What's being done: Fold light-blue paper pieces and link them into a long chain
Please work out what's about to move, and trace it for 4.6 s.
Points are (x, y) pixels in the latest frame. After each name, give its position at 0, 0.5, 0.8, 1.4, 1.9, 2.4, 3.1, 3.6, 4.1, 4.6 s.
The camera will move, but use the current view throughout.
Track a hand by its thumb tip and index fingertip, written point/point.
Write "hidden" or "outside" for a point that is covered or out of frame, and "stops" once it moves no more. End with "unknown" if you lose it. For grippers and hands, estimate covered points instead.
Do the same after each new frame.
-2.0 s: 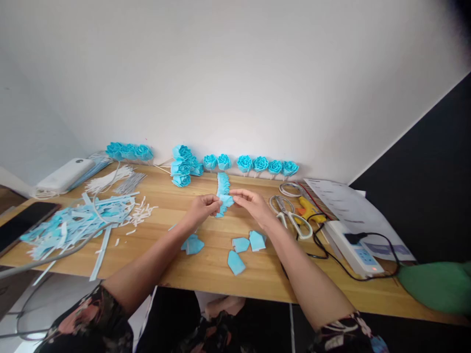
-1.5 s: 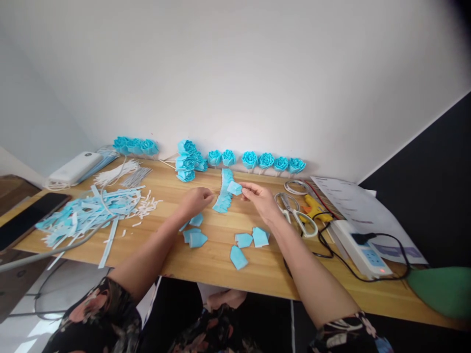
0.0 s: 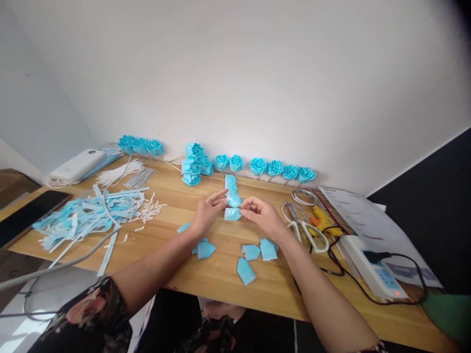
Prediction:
left hand: (231, 201)/(229, 190) (233, 202)/(231, 191) (233, 203)/(232, 192) (234, 203)/(234, 198) (233, 205)/(231, 193) (233, 208)/(235, 196) (233, 205)/(229, 191) (234, 207)/(231, 190) (234, 208)/(230, 191) (234, 207)/(233, 193)
right hand: (240, 211)/(241, 209) (243, 206)/(243, 204) (243, 206)/(243, 204) (243, 207)/(242, 204) (241, 207)/(239, 196) (239, 209)/(240, 195) (241, 207)/(239, 194) (239, 213)/(236, 197) (244, 202)/(239, 195) (239, 211)/(237, 195)

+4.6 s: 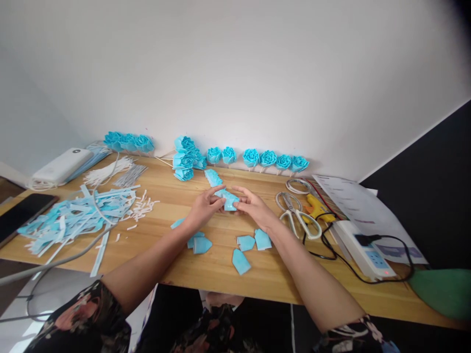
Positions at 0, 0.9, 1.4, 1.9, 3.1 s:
left hand: (228, 199)/(226, 186) (226, 207)/(227, 188) (225, 208)/(229, 190) (213, 188)/(209, 185) (224, 158)/(215, 146)
right hand: (233, 203)/(230, 187) (232, 206)/(228, 190) (233, 204)/(229, 191) (242, 196)/(239, 180) (234, 200)/(230, 187)

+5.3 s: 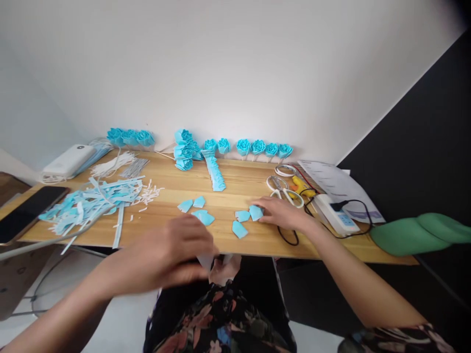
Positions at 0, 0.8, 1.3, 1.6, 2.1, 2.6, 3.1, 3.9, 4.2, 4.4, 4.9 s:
light-blue folded paper piece: (255, 212) (236, 187) (236, 187) (237, 193) (236, 208) (248, 194) (230, 176) stops
light-blue folded paper piece: (255, 212) (236, 187) (235, 186) (234, 186) (228, 185) (231, 192) (233, 200) stops
light-blue folded paper piece: (207, 219) (221, 218) stops
light-blue folded paper piece: (199, 215) (211, 222) stops
left hand: (178, 285)/(186, 266) (222, 227)/(225, 204) (232, 183)/(233, 182) (235, 181)/(232, 184) (229, 179)/(227, 175) (231, 186)/(233, 179) (233, 178)/(231, 183) (228, 176)/(225, 182) stops
right hand: (259, 218)/(249, 204) (239, 188)/(236, 194) (239, 187)/(236, 191) (241, 186)/(236, 185) (242, 195)/(238, 194) (251, 196)/(246, 191) (235, 175)/(232, 172) (232, 181)/(239, 187) (231, 180)/(237, 187) (231, 180)/(238, 188) (237, 175)/(234, 185)

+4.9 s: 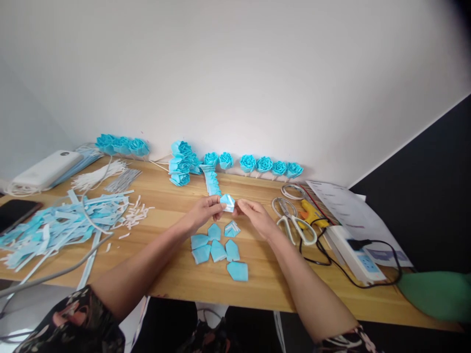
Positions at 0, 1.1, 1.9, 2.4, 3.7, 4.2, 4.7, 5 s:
light-blue folded paper piece: (227, 203) (226, 208) (230, 215) (228, 204) (227, 197) stops
left hand: (229, 205)/(224, 211) (224, 194)/(223, 208) (232, 218)/(222, 220) (233, 209)/(225, 215) (227, 208)/(227, 209) stops
right hand: (238, 201)/(234, 212) (231, 209)/(234, 213) (233, 206)/(232, 215) (231, 208)/(237, 214) (234, 204)/(232, 208) (233, 208)/(230, 210) stops

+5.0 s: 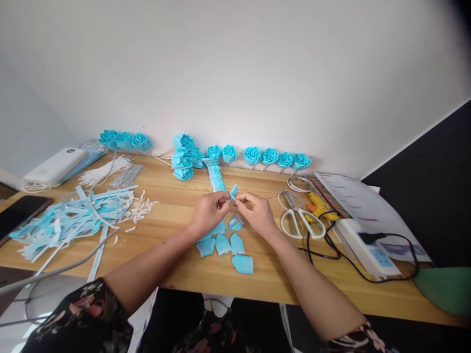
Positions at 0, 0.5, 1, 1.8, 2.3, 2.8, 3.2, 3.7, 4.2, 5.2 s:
light-blue folded paper piece: (234, 192) (233, 192) (238, 186) (232, 193) (233, 199) stops
left hand: (229, 202)/(231, 204) (227, 200)/(229, 203) (169, 186)/(167, 192) (229, 191)/(227, 195) (234, 194)/(229, 198) (228, 191)/(225, 195) (230, 198)/(230, 200) stops
right hand: (237, 202)/(234, 204) (237, 199)/(236, 203) (245, 193)/(245, 197) (242, 195)/(236, 199) (238, 198)/(236, 200) (238, 199)/(236, 202) (239, 198)/(237, 200) (239, 200)/(234, 202) stops

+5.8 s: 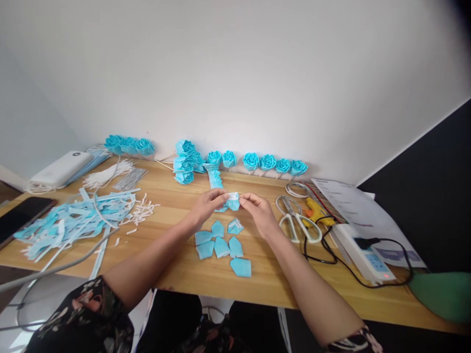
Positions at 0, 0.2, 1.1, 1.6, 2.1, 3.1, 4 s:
left hand: (228, 196)/(227, 197) (231, 201)/(226, 205) (228, 203)/(224, 207) (226, 202)/(221, 206) (226, 194)/(221, 201) (230, 201)/(231, 204) (229, 204)/(231, 205)

